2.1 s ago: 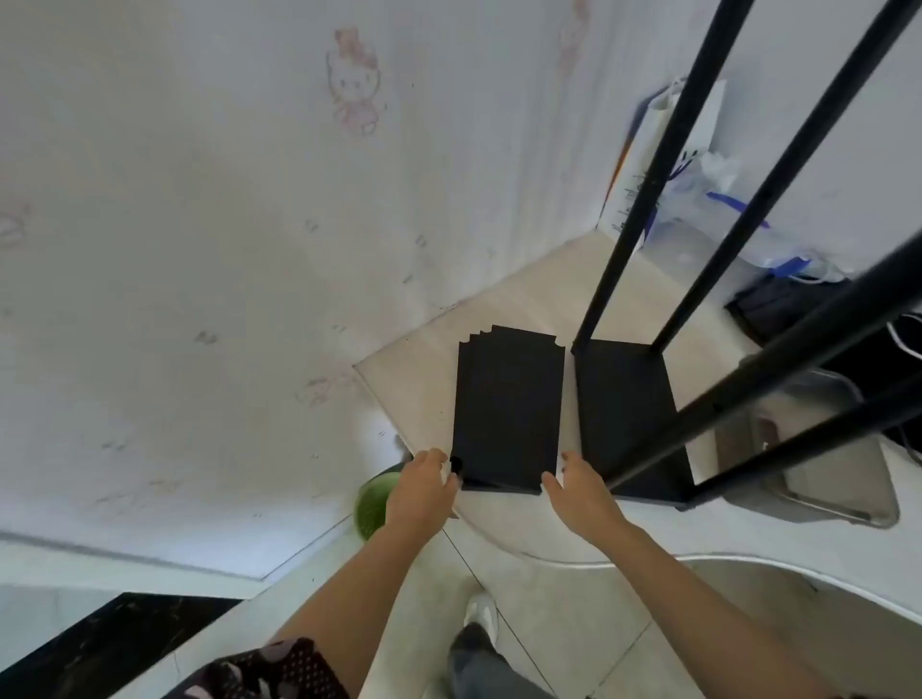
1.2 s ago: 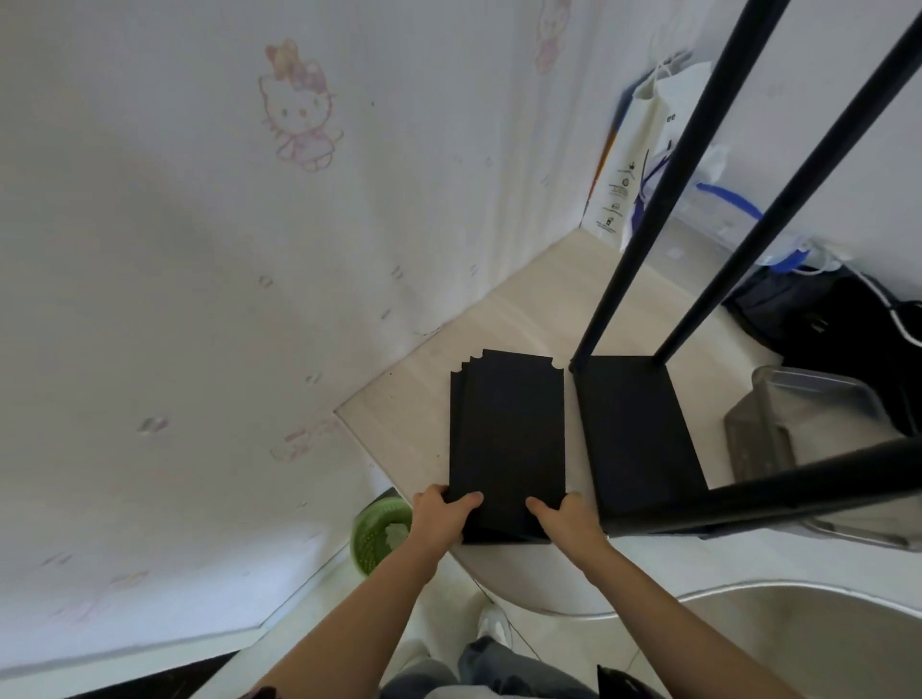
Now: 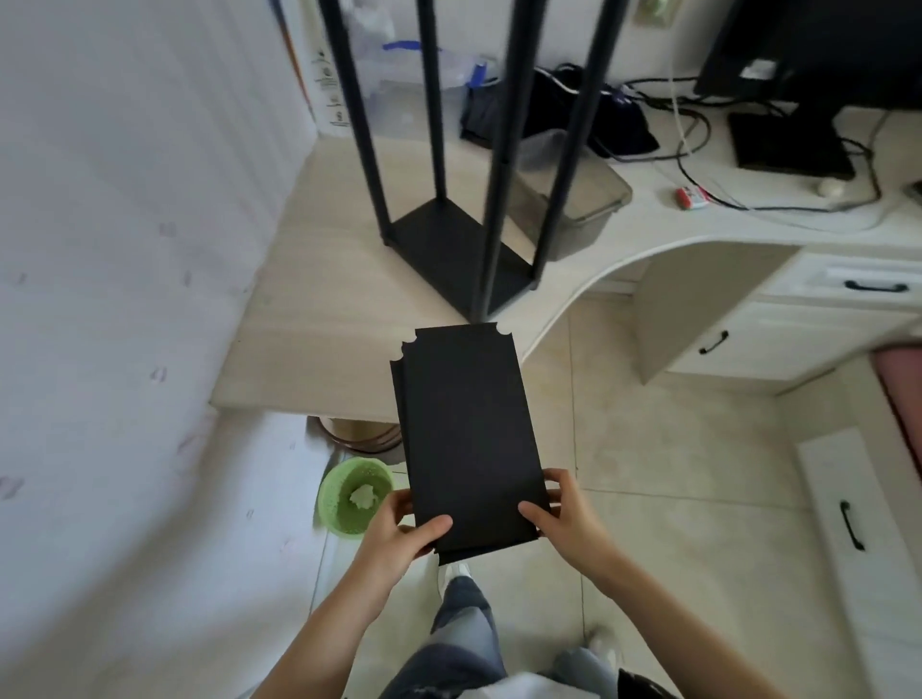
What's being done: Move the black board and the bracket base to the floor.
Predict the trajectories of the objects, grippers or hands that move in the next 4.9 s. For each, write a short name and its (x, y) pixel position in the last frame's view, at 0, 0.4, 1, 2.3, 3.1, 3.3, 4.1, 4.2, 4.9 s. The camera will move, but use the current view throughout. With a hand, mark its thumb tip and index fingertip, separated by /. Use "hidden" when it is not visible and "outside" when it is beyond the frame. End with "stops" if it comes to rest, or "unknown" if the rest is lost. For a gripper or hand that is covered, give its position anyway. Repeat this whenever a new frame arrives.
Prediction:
stack of black boards: (468, 437) (676, 528) outside (732, 622) (705, 614) (713, 616) (704, 616) stops
left hand: (448, 519)/(426, 492) (638, 614)/(602, 568) outside/(839, 661) (701, 625)/(707, 591) (667, 611)/(679, 590) (675, 610)/(683, 595) (782, 601)/(777, 601) (794, 601)/(788, 598) (648, 619)/(636, 596)
right hand: (522, 501)/(534, 477) (721, 626)/(734, 603) outside (722, 666)/(730, 668) (691, 656)/(703, 658) (709, 665)/(714, 668) (864, 671)/(858, 659) (881, 670)/(875, 656) (796, 610)/(775, 572)

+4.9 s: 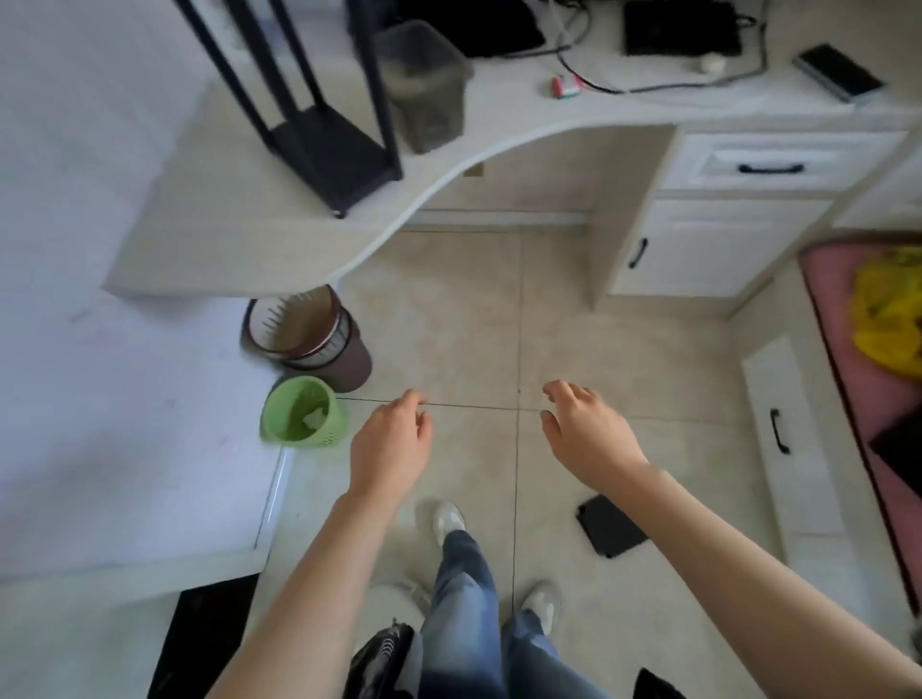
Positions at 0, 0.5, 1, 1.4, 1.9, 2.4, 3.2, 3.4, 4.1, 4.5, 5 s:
black four-post bracket base: (336, 159) (336, 159) (336, 159) (361, 123) (358, 106) (360, 108) (343, 160) (353, 186) (558, 356) (688, 513) (718, 632)
left hand: (420, 413)/(421, 401) (346, 307)/(347, 297) (332, 151)/(324, 133) (316, 24)/(272, 6) outside outside outside outside (523, 114)/(503, 176) (810, 336)/(753, 380) outside/(895, 530)
right hand: (549, 408)/(550, 387) (450, 275)/(452, 264) (418, 116)/(423, 110) outside outside outside outside outside (759, 116)/(769, 110) outside outside

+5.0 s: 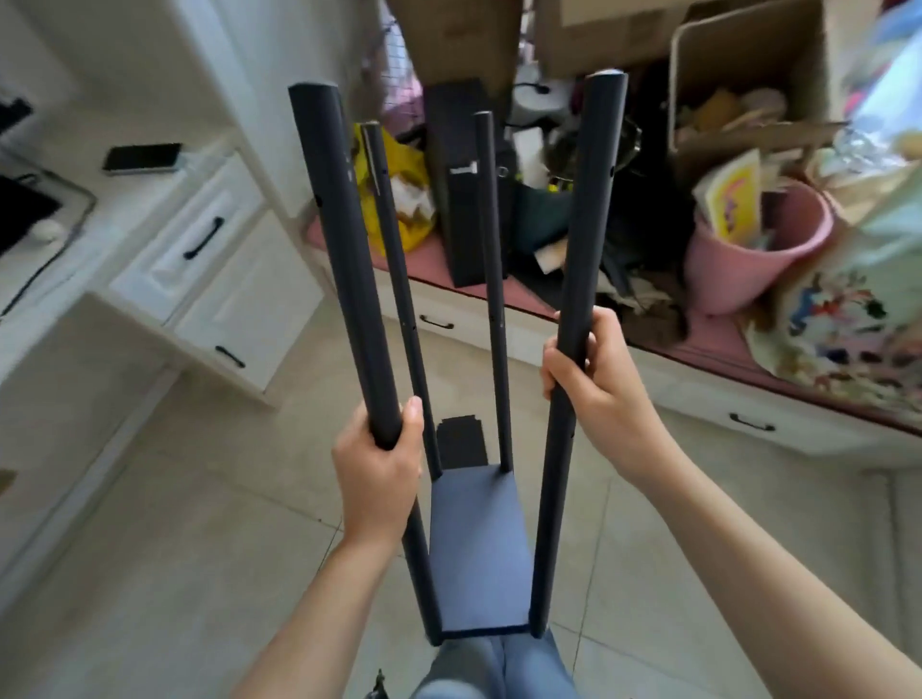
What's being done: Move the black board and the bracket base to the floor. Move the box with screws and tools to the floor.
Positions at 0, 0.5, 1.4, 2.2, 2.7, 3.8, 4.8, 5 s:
black four-post bracket base: (481, 549) (647, 565) (654, 500) (605, 449) (610, 447) (609, 461) (546, 497) (546, 497)
left hand: (416, 402)/(406, 436) (598, 394)/(594, 421) (615, 447)/(622, 443) (581, 463)/(594, 454) (590, 495)/(587, 482) (587, 509)/(583, 495) (329, 619)/(330, 602) (221, 673)/(224, 653)
right hand: (550, 350)/(554, 326) (722, 442)/(734, 430) (719, 457)/(719, 438) (666, 477)/(663, 463) (667, 501)/(663, 486) (671, 523)/(666, 507) (471, 543)/(462, 527) (383, 558)/(378, 540)

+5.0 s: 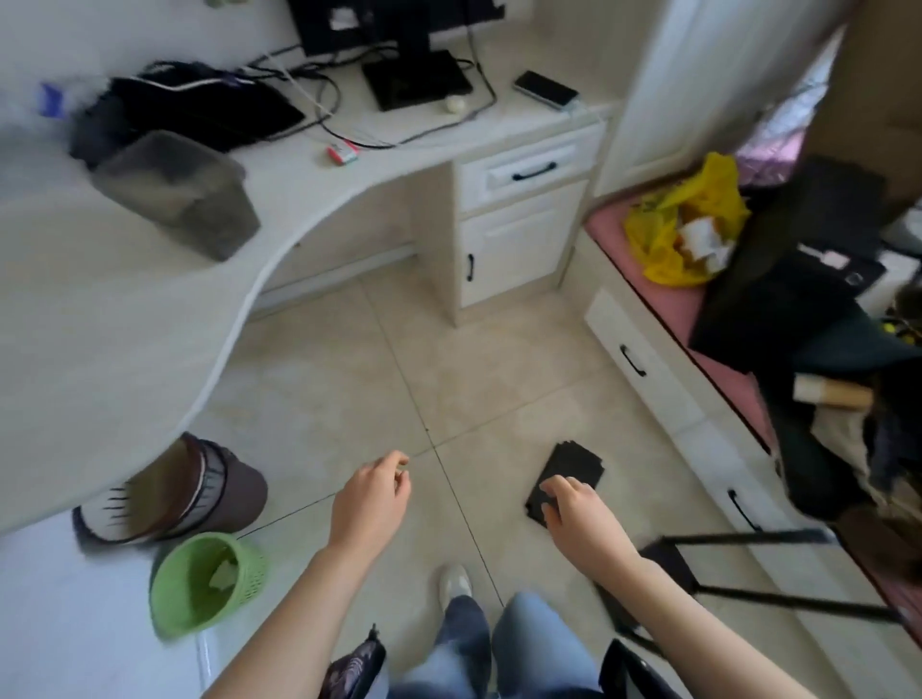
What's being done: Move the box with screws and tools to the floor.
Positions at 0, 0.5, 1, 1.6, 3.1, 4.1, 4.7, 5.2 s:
translucent gray box of screws and tools: (183, 193) (183, 193) (183, 193) (188, 198) (281, 191) (388, 270) (516, 409) (683, 601)
left hand: (399, 471)/(403, 460) (284, 397)/(286, 390) (199, 299)/(199, 296) (119, 174)/(115, 172) (192, 163)/(179, 155) (307, 203)/(308, 189) (467, 324)/(473, 307) (653, 500)/(661, 479)
right hand: (547, 498)/(544, 482) (413, 350)/(410, 345) (313, 268)/(313, 272) (226, 203)/(235, 219) (315, 138)/(319, 131) (433, 253)/(439, 248) (581, 450)/(597, 441) outside

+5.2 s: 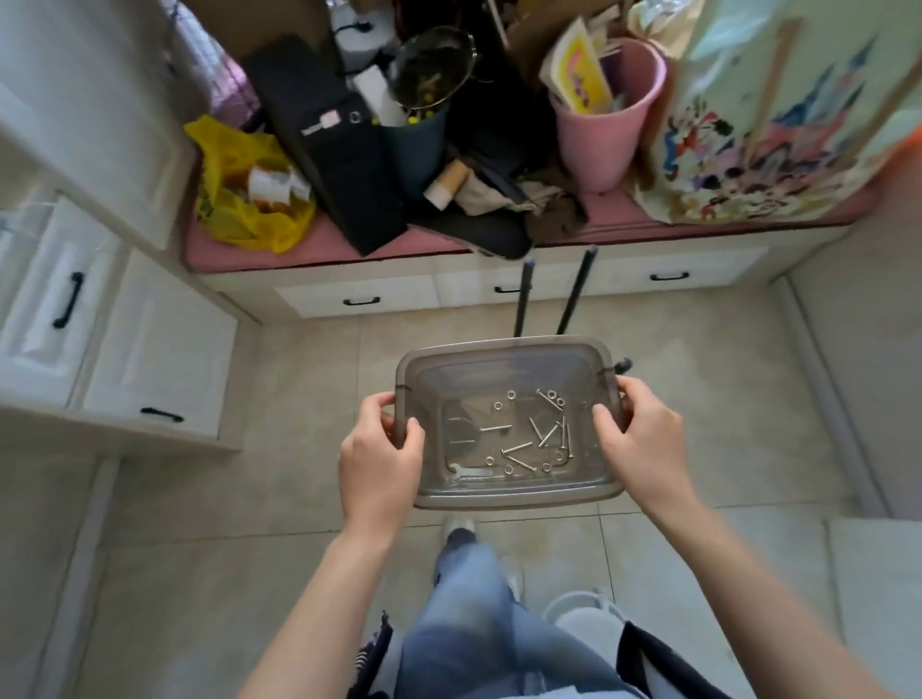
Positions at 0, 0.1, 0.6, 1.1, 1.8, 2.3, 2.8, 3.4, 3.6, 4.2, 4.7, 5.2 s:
translucent gray box of screws and tools: (510, 422) (550, 409) (684, 316) (800, 299) (774, 372) (674, 412) (640, 417) (641, 426) (642, 426) (649, 421) (650, 409) (648, 411)
left hand: (407, 419)/(395, 401) (449, 396)/(442, 378) (594, 292)/(597, 273) (711, 285)/(725, 261) (713, 386)/(698, 381) (650, 425)/(637, 417) (619, 428)/(616, 434) (620, 440)/(614, 451) (614, 427)/(602, 429) (621, 427)/(620, 423) (623, 417)/(620, 413) (602, 423)/(602, 419)
right hand: (603, 409)/(602, 389) (644, 404)/(642, 386) (777, 328)/(776, 315) (883, 305)/(876, 295) (829, 354)/(824, 352) (709, 397)/(712, 398) (666, 392)/(668, 392) (666, 404)/(671, 391) (670, 424)/(686, 413) (666, 433)/(681, 421) (669, 422)/(682, 407) (653, 404)/(662, 386)

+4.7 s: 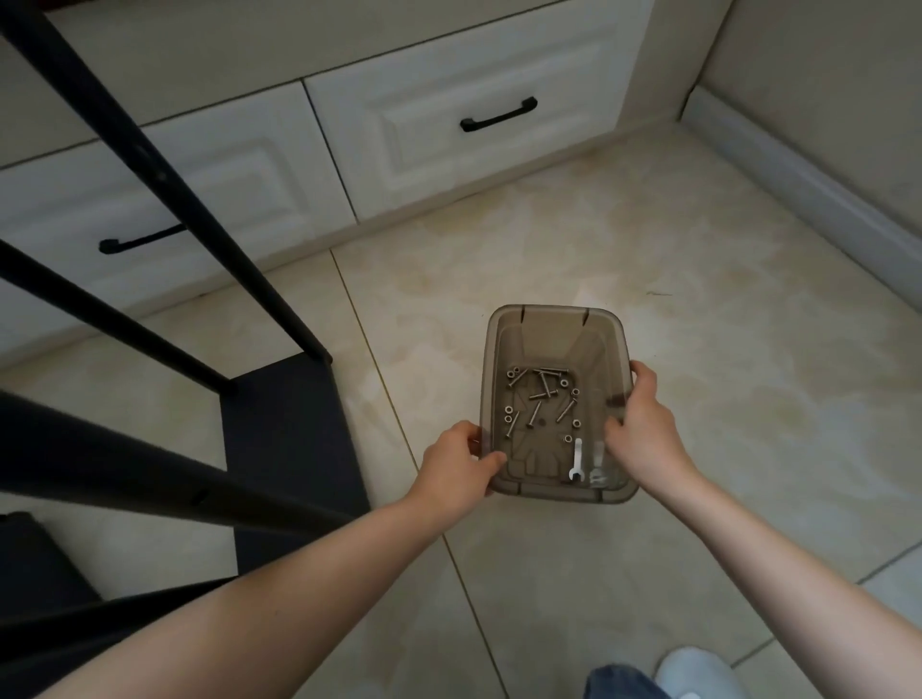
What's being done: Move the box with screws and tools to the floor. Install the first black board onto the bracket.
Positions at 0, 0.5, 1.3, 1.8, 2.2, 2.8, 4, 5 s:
black four-post bracket base: (292, 461) (292, 461) (292, 461) (297, 467) (325, 502) (326, 506) (335, 501) (304, 527)
left hand: (498, 451)/(490, 442) (427, 504)/(430, 487) outside outside outside outside unknown
right hand: (618, 420)/(632, 370) (557, 387)/(560, 328) (41, 485)/outside (72, 496)/outside outside unknown

